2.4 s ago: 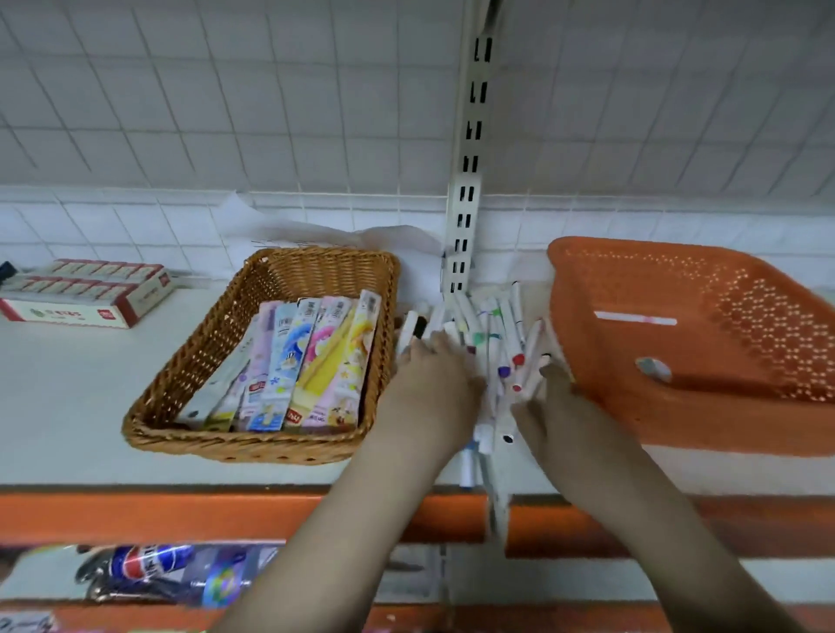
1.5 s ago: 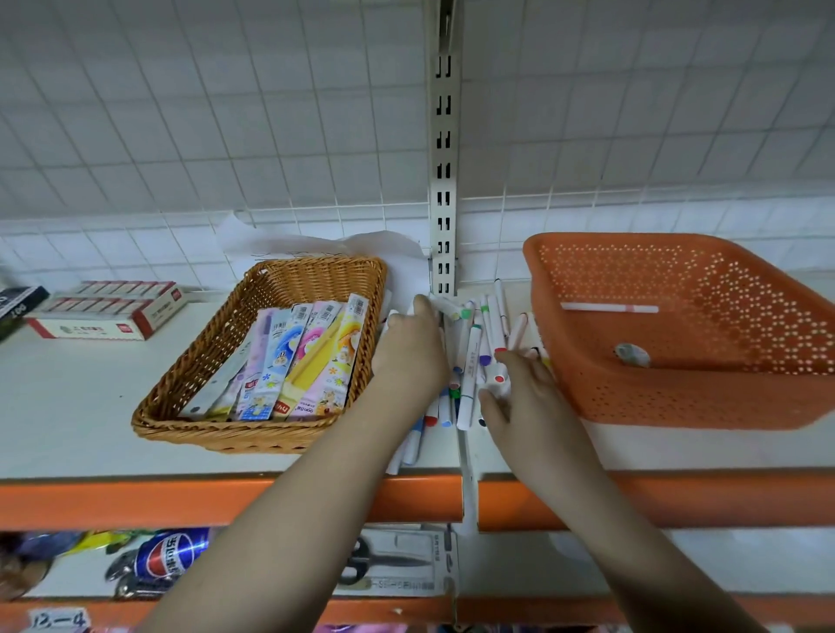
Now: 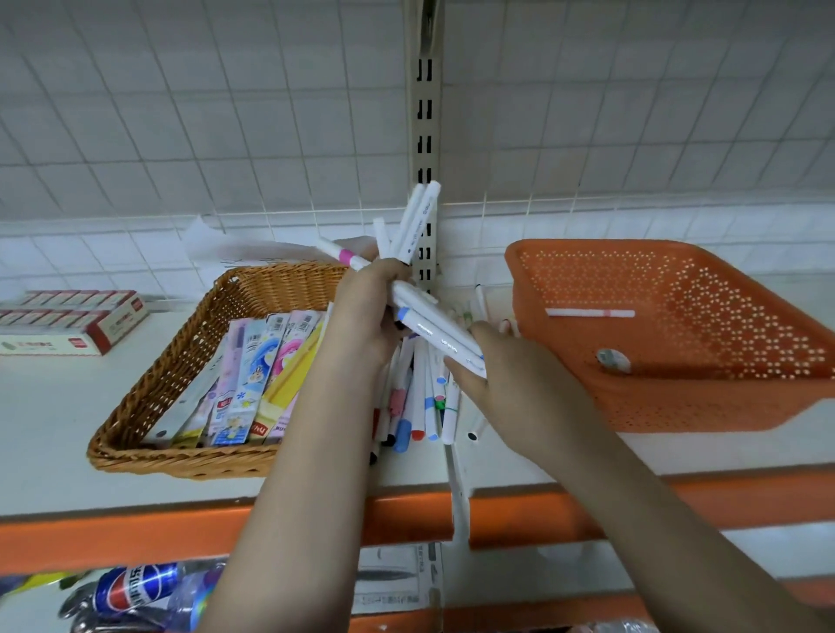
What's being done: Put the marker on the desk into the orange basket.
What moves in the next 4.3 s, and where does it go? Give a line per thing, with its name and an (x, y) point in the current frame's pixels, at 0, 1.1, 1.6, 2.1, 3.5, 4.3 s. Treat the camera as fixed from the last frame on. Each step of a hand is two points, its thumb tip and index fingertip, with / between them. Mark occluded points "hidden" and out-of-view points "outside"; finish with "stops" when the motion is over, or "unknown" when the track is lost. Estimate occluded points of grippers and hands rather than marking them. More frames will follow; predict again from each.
bunch of white markers: (398, 274) (427, 280) (511, 269) (509, 296) (543, 244) (527, 254)
white marker with pale pink band: (591, 313) (591, 313) (576, 336) (564, 354) (586, 358) (586, 358)
white marker with blue end: hidden hidden hidden hidden (623, 229) (632, 349)
white marker with blue band: hidden hidden hidden (553, 287) (712, 281) (627, 273)
white marker with magenta band: (359, 264) (409, 278) (493, 264) (488, 289) (528, 236) (515, 257)
left hand: (409, 275)/(409, 262) (457, 259)/(463, 276) (531, 245)/(526, 257) (540, 241)/(544, 267) (570, 212)/(578, 231) (558, 224)/(567, 245)
right hand: (441, 350)/(455, 332) (454, 326)/(462, 322) (578, 312)/(582, 312) (552, 320)/(559, 337) (610, 257)/(602, 241) (596, 228)/(595, 264)

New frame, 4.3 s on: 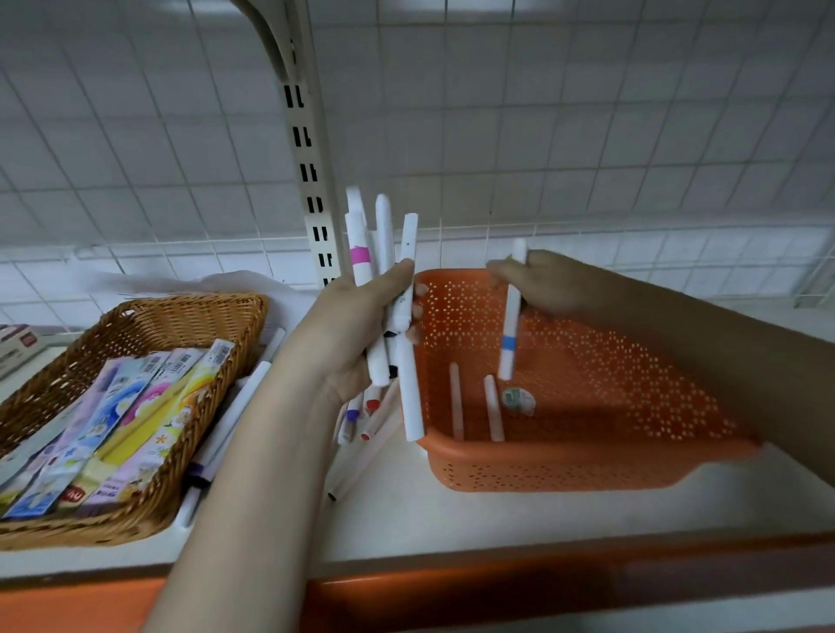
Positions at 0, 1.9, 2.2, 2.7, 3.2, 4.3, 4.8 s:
bunch of white markers: (385, 294) (407, 263) (387, 252) (415, 262) (426, 282) (496, 297) hidden
white marker with blue band: (513, 311) (511, 408) stops
plain white marker: hidden (436, 316) (462, 297) (561, 345) (536, 386) (526, 407) (526, 407)
white marker with black end: hidden hidden (413, 268) (439, 297) (447, 310) (559, 403) (559, 403)
white marker with black band: hidden hidden hidden hidden hidden (527, 301) (542, 254)
plain white marker: hidden hidden hidden hidden hidden (531, 215) (552, 212)
white marker with magenta band: (368, 298) (389, 265) (376, 267) (395, 278) (404, 291) (476, 315) (445, 306)
left hand: (418, 261)/(423, 285) (433, 228)/(444, 239) (418, 230)/(433, 233) (446, 247)/(468, 255) (455, 258)/(472, 272) (538, 280)/(562, 311) (510, 292)/(519, 300)
right hand: (487, 261)/(493, 299) (435, 331)/(437, 334) (445, 341)/(433, 327) (537, 354)/(524, 356) (514, 389)/(533, 406) (501, 221)/(493, 243) (560, 184)/(549, 172)

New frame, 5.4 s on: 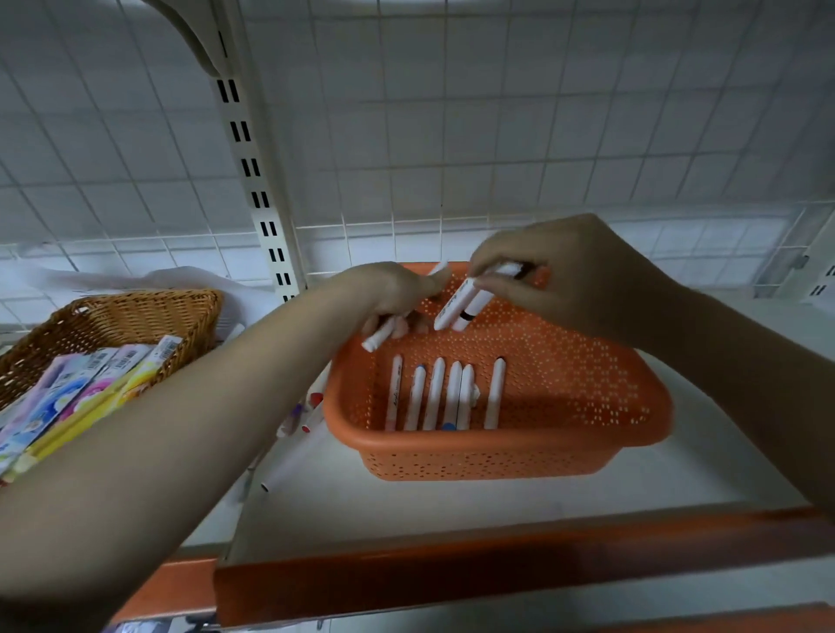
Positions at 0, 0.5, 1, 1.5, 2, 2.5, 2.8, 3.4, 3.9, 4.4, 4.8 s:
white marker with black band: (484, 298) (535, 345) (512, 391) stops
plain white marker: (457, 303) (442, 348) (466, 402) hidden hidden hidden hidden hidden hidden hidden hidden
white marker with magenta band: (387, 292) (400, 288) (481, 268) (447, 377) hidden hidden hidden hidden hidden hidden hidden
bunch of white markers with green, blue and black trim: hidden hidden hidden hidden (268, 385) (315, 375) (317, 358) (283, 294) (273, 262) (288, 264) (356, 292)
bunch of white markers with purple, red and pink trim: hidden hidden hidden hidden (206, 394) (206, 394) (203, 393) (218, 381) (203, 380) (152, 385) (239, 325)
right hand: (464, 273)/(457, 275) (510, 285)/(497, 266) (494, 280)/(486, 288) (446, 396)/(477, 404) (219, 302)/(256, 332) (300, 364)/(318, 367) (314, 365)/(309, 361) (282, 301)/(301, 273) (246, 244)/(280, 229) (267, 250)/(282, 234) (308, 254)/(318, 265)

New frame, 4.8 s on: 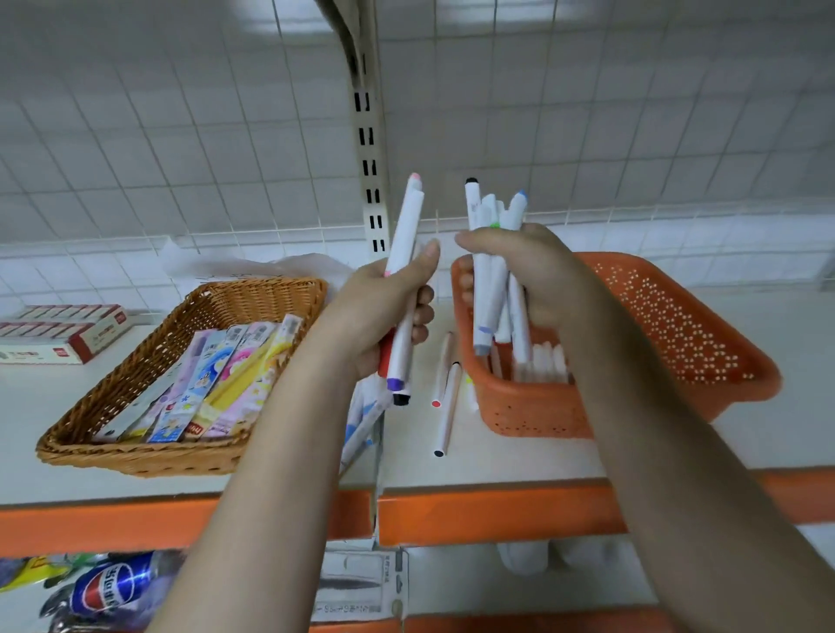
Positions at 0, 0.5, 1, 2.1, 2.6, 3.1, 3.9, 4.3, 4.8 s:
bunch of white markers with green, blue and black trim: (496, 268) (627, 251) (678, 232) (687, 290) (628, 281) (629, 260) (637, 287) (608, 339) (631, 302)
bunch of white markers with purple, red and pink trim: (402, 294) (547, 288) (536, 279) (464, 246) (526, 271) (533, 288) (504, 272) (515, 277) (519, 280)
white marker with black end: hidden hidden (623, 236) (541, 276) (536, 359) hidden hidden hidden hidden
white marker with green band: hidden (634, 247) hidden hidden hidden (599, 275) (559, 357) stops
white marker with blue end: hidden hidden hidden hidden hidden hidden (677, 249) (609, 331) (688, 332)
left hand: (444, 247)/(433, 270) (601, 285)/(579, 286) (590, 300)/(560, 283) (511, 229)/(490, 234) (581, 268)/(543, 277) (581, 315)/(559, 297) (547, 266)/(525, 267) (566, 265)/(540, 273) (565, 269)/(543, 276)
right hand: (455, 236)/(461, 245) (603, 195)/(587, 221) (630, 156)/(602, 196) (609, 269)/(609, 278) (587, 229)/(583, 261) (591, 195)/(587, 224) (574, 235)/(592, 269) (537, 291)/(555, 329) (580, 249)/(564, 277)

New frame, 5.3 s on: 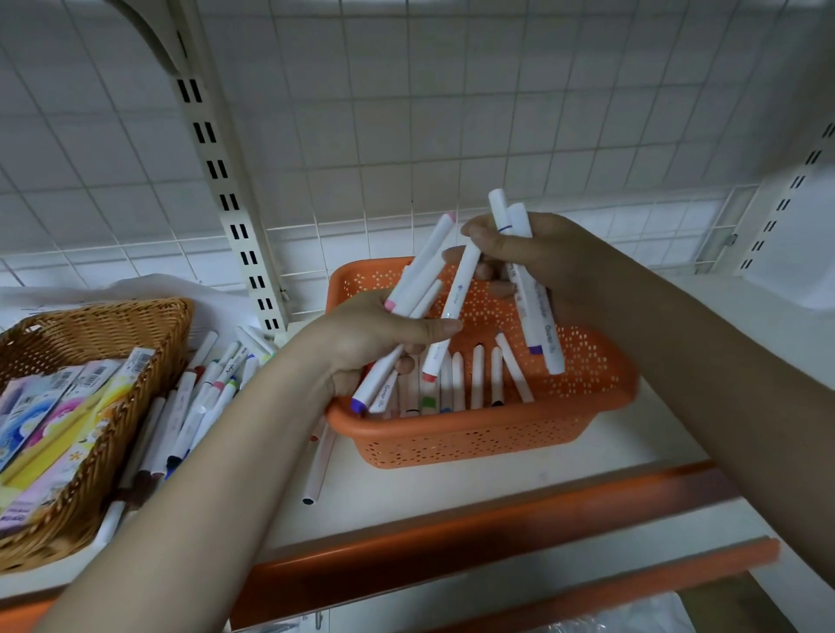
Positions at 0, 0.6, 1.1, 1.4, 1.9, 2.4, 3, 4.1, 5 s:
bunch of white markers with green, blue and black trim: (526, 281) (514, 334) (511, 283) (508, 337) (480, 290) hidden hidden hidden hidden
bunch of white markers with purple, red and pink trim: (404, 313) (387, 297) (367, 295) (371, 297) (377, 288) (400, 312) (361, 293) (353, 280) (353, 287)
white marker with red end: (451, 311) (462, 381) (462, 381) hidden hidden hidden hidden hidden hidden
white marker with purple end: hidden hidden hidden hidden (379, 293) (401, 337) (374, 316) hidden hidden
white marker with red cap: hidden hidden hidden hidden hidden hidden (350, 312) (343, 281) (342, 287)
left hand: (462, 336)/(440, 327) (426, 267)/(419, 286) (402, 269)/(397, 283) (408, 271)/(397, 280) (410, 239)/(415, 264) (428, 254)/(447, 296) (381, 266)/(392, 271) (368, 235)/(392, 246) (373, 244)/(390, 254)
right hand: (465, 232)/(454, 239) (439, 291)/(451, 330) (445, 268)/(436, 272) (444, 343)/(437, 355) (469, 268)/(477, 280) (434, 249)/(427, 292) (478, 251)/(479, 244) unknown

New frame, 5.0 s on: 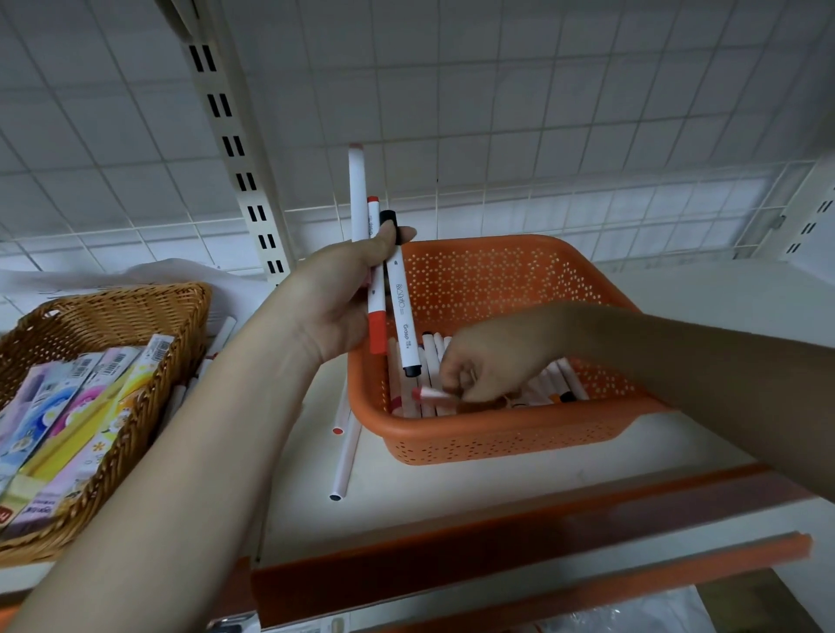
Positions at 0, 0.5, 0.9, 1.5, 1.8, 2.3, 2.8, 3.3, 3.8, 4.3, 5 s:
bunch of white markers with purple, red and pink trim: (381, 274) (379, 269) (403, 266) (402, 278) (436, 284) hidden hidden hidden hidden hidden hidden
white marker with black cap: (399, 294) (403, 294) (429, 306) (546, 369) (544, 366) (544, 366) (544, 366) hidden hidden hidden hidden
white marker with red cap: (376, 277) (377, 276) (391, 306) (409, 300) (442, 320) (534, 343) (530, 370) hidden hidden hidden hidden
white marker with pink cap: (359, 209) (361, 210) (401, 209) (395, 240) (441, 229) (435, 289) (442, 369) hidden hidden hidden hidden
white marker with orange-red end: hidden hidden hidden hidden hidden hidden (330, 388) (330, 388) (302, 362) (279, 350) (259, 345)
handful of white markers: hidden hidden hidden hidden hidden (224, 388) (224, 388) (224, 388) (221, 396) (213, 400) (194, 431)
left hand: (402, 227)/(421, 239) (401, 233)/(416, 247) (422, 246)/(421, 266) (408, 230)/(443, 247) (461, 255)/(475, 275) (424, 325)/(439, 267) (351, 272)/(362, 275) (285, 432)/(196, 373) (253, 434)/(192, 382) (213, 460)/(187, 370) (187, 511)/(171, 412)
right hand: (455, 399)/(464, 409) (461, 292)/(454, 293) (421, 273)/(424, 309) (526, 335)/(513, 339) (448, 231)/(435, 247) (520, 309)/(522, 321) (435, 234)/(430, 240) (306, 404)/(320, 376) (342, 403)/(335, 360) (338, 383)/(329, 358) (303, 358)/(304, 351)

